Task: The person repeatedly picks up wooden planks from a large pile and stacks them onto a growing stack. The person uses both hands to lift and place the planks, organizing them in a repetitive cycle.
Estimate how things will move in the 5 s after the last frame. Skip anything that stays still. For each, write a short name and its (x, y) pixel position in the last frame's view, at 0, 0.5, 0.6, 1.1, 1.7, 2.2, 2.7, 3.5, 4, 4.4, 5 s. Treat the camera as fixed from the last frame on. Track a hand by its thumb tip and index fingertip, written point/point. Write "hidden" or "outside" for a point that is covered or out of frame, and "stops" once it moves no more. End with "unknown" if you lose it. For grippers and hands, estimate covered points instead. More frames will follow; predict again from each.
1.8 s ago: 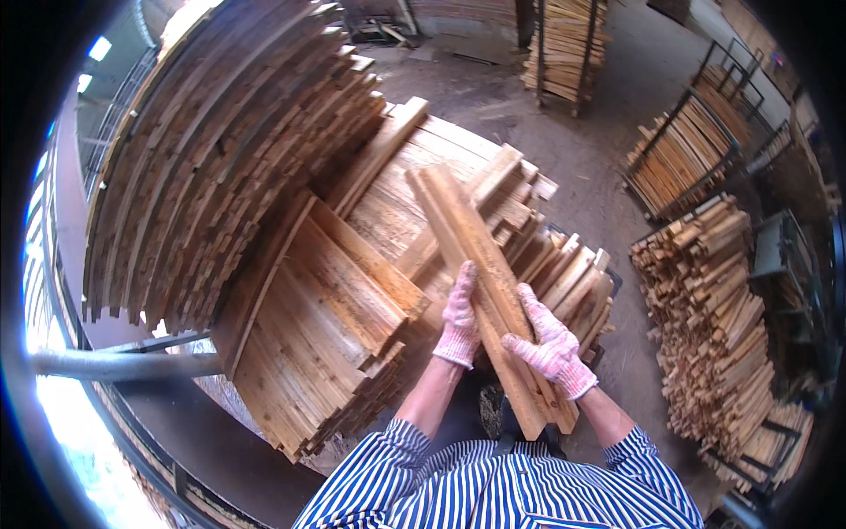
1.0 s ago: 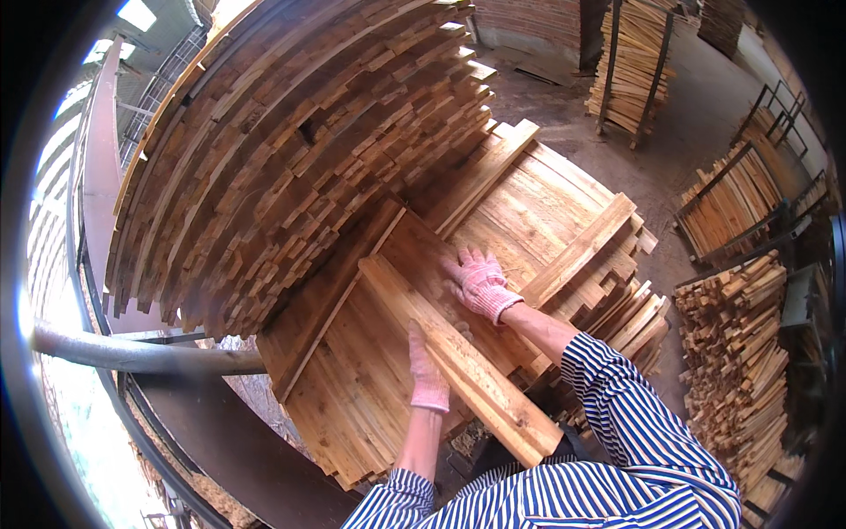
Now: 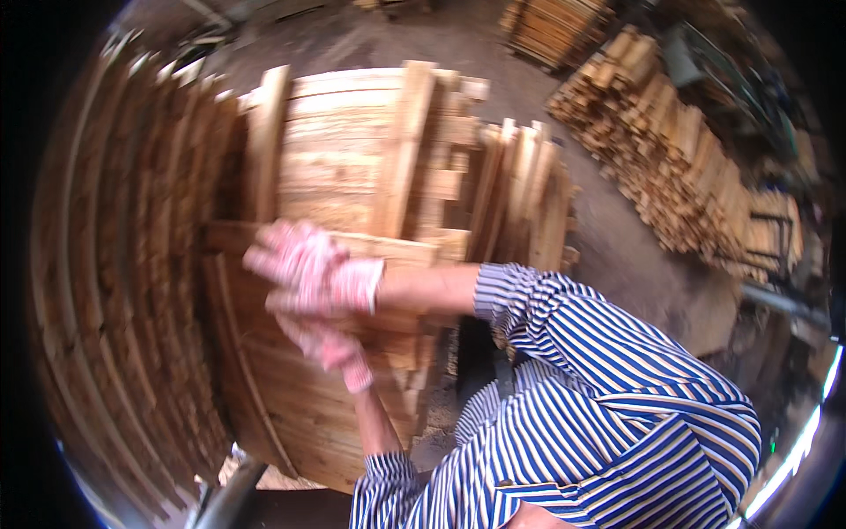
bundle of wooden planks: hidden (481, 206) (481, 206) (479, 208) (532, 209) (583, 225) (573, 169) (196, 367) (350, 304) (320, 241) (328, 207)
left hand: (328, 325)/(300, 291) (487, 323)/(473, 315) (470, 312)/(452, 306) (443, 302)/(443, 299) (559, 301)/(546, 289) (600, 329)/(582, 299) (618, 237)/(597, 162) (197, 400)/(180, 350) (276, 309)/(298, 274) (252, 269)/(277, 232) (302, 255)/(266, 253)
right hand: (285, 287)/(269, 240) (550, 263)/(551, 263) (543, 260)/(545, 259) (480, 248)/(495, 232) (544, 241)/(534, 235) (594, 248)/(568, 250) (631, 311)/(605, 201) (329, 380)/(255, 297) (299, 223)/(293, 201) (300, 293)/(282, 226) (271, 211)/(270, 176)

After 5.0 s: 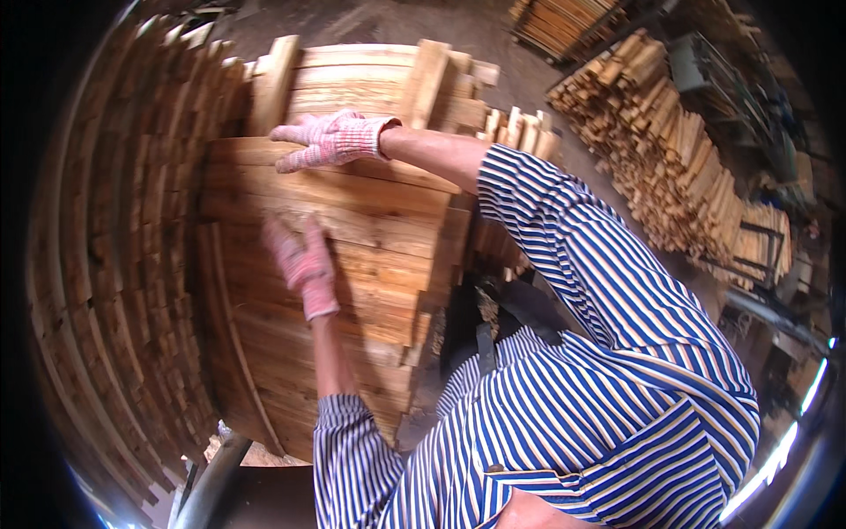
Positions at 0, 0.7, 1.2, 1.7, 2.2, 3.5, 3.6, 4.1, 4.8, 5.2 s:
bundle of wooden planks: hidden (506, 185) (515, 216) (507, 123) (223, 187) (356, 122) (379, 112) (372, 105) stops
bundle of wooden planks: hidden hidden hidden hidden hidden hidden hidden (532, 186) (518, 200) (531, 204)
left hand: (309, 217)/(271, 214) (505, 224)/(479, 214) (538, 250)/(510, 247) (606, 207)/(513, 143) (195, 272)/(193, 191) (330, 147)/(286, 137) (311, 139)/(279, 127) (520, 275)/(503, 262) (536, 247)/(513, 240) (549, 260)/(533, 233)
right hand: (283, 170)/(283, 136) (540, 241)/(542, 236) (527, 205)/(529, 205) (534, 242)/(518, 178) (317, 283)/(268, 199) (298, 118)/(312, 104) (299, 106)/(306, 81) (559, 195)/(568, 192) (520, 221)/(541, 220) (539, 230)/(530, 229)

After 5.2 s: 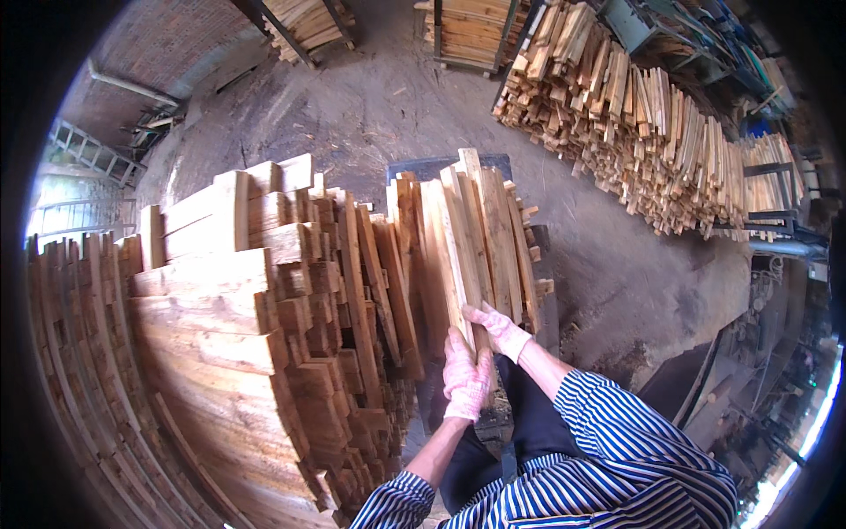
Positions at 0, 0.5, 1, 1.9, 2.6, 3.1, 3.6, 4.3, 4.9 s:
bundle of wooden planks: (456, 278) (377, 251) (182, 359) (201, 331) (193, 257) stops
pair of wooden planks: hidden hidden hidden hidden hidden (390, 296) (394, 289) (439, 326) (436, 269)
left hand: (486, 351)/(452, 327) (425, 334)/(337, 303) (149, 420)/(174, 336) (175, 344)/(197, 332) (194, 337)/(169, 332) (446, 377)/(419, 373) (406, 347)/(387, 351) (467, 396)/(439, 377) (509, 406)/(455, 364)
right hand: (467, 313)/(470, 304) (435, 376)/(426, 309) (211, 429)/(158, 339) (181, 402)/(159, 331) (144, 248)/(149, 212) (490, 305)/(499, 288) (413, 327)/(422, 319) (459, 350)/(462, 327) (443, 330)/(451, 262)

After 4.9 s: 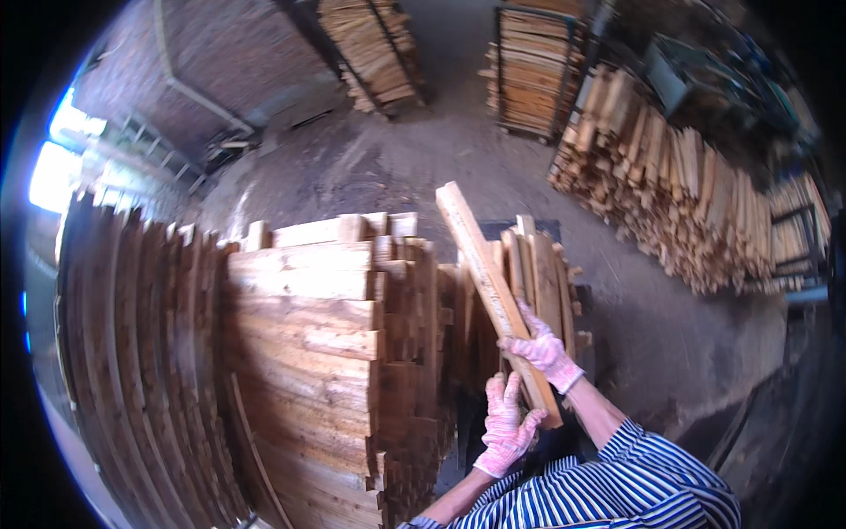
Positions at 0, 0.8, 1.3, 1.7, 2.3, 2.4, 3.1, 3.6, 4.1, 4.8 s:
pair of wooden planks: (500, 304) (306, 239) (294, 245) (311, 230) hidden hidden hidden hidden hidden hidden
wooden spacer planks: hidden hidden hidden hidden (526, 300) (526, 300) (536, 304) (526, 313) (527, 331) (545, 325)
left hand: (542, 407)/(507, 370) (334, 287)/(295, 284) (327, 290)/(290, 285) (495, 387)/(484, 364) (498, 375)/(471, 360) (495, 377)/(470, 362) (517, 390)/(499, 395) (524, 398)/(510, 395) (554, 400)/(527, 384) (542, 376)/(519, 366)
right hand: (501, 346)/(511, 301) (300, 236)/(295, 224) (296, 241)/(290, 231) (472, 245)/(485, 219) (531, 358)/(536, 351) (521, 352)/(526, 345) (526, 339)/(548, 325) (526, 337)/(537, 323) (525, 361)/(542, 343) (539, 359)/(543, 352)

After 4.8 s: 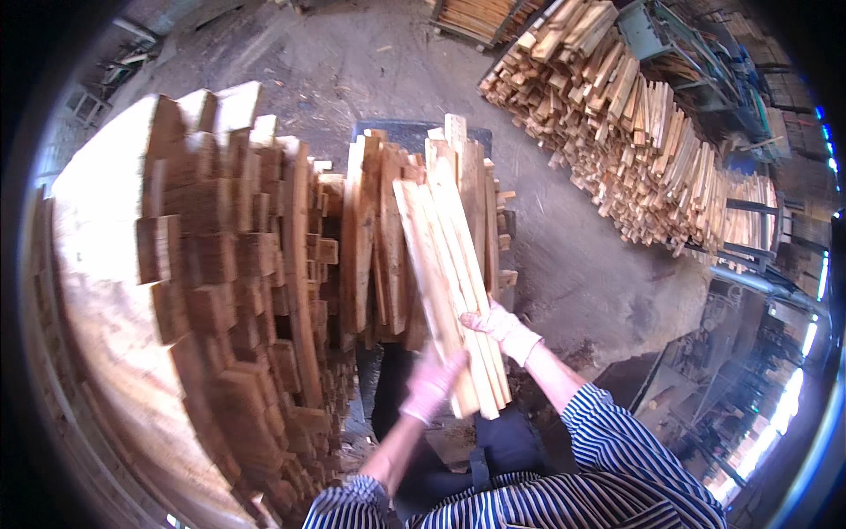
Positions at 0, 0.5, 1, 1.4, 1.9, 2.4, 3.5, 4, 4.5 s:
wooden spacer planks: (434, 291) (325, 332) hidden hidden outside (248, 518) (258, 519) outside outside
wooden spacer planks: (469, 278) (389, 330) hidden hidden (318, 504) (358, 487) (150, 401) (141, 403) (141, 403)
left hand: (464, 348)/(429, 328) (478, 487)/(343, 422) unknown
right hand: (459, 322)/(462, 308) (448, 457)/(423, 396) unknown

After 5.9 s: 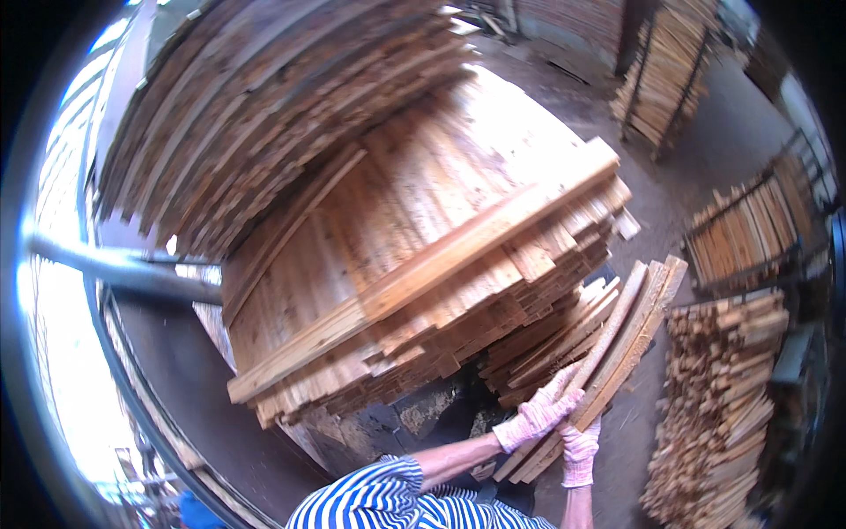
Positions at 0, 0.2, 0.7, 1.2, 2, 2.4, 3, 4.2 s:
narrow wooden plank: (588, 364) (470, 314) (267, 262) (277, 250) (287, 225) (268, 226) hidden hidden
pair of narrow wooden planks: (615, 370) (577, 292) (417, 269) (398, 199) (420, 136) (403, 130) hidden hidden
left hand: (579, 397)/(576, 366) (493, 342)/(470, 290) (284, 260)/(270, 237) (282, 257)/(279, 232) (277, 252)/(274, 223) (275, 260)/(260, 229) (522, 405)/(521, 389) (565, 371)/(559, 382)
right hand: (552, 421)/(584, 392) (548, 391)/(581, 343) (486, 304)/(473, 239) (439, 188)/(417, 160) (458, 134)/(430, 112) (446, 133)/(415, 92) (583, 402)/(606, 409) (574, 385)/(583, 393)

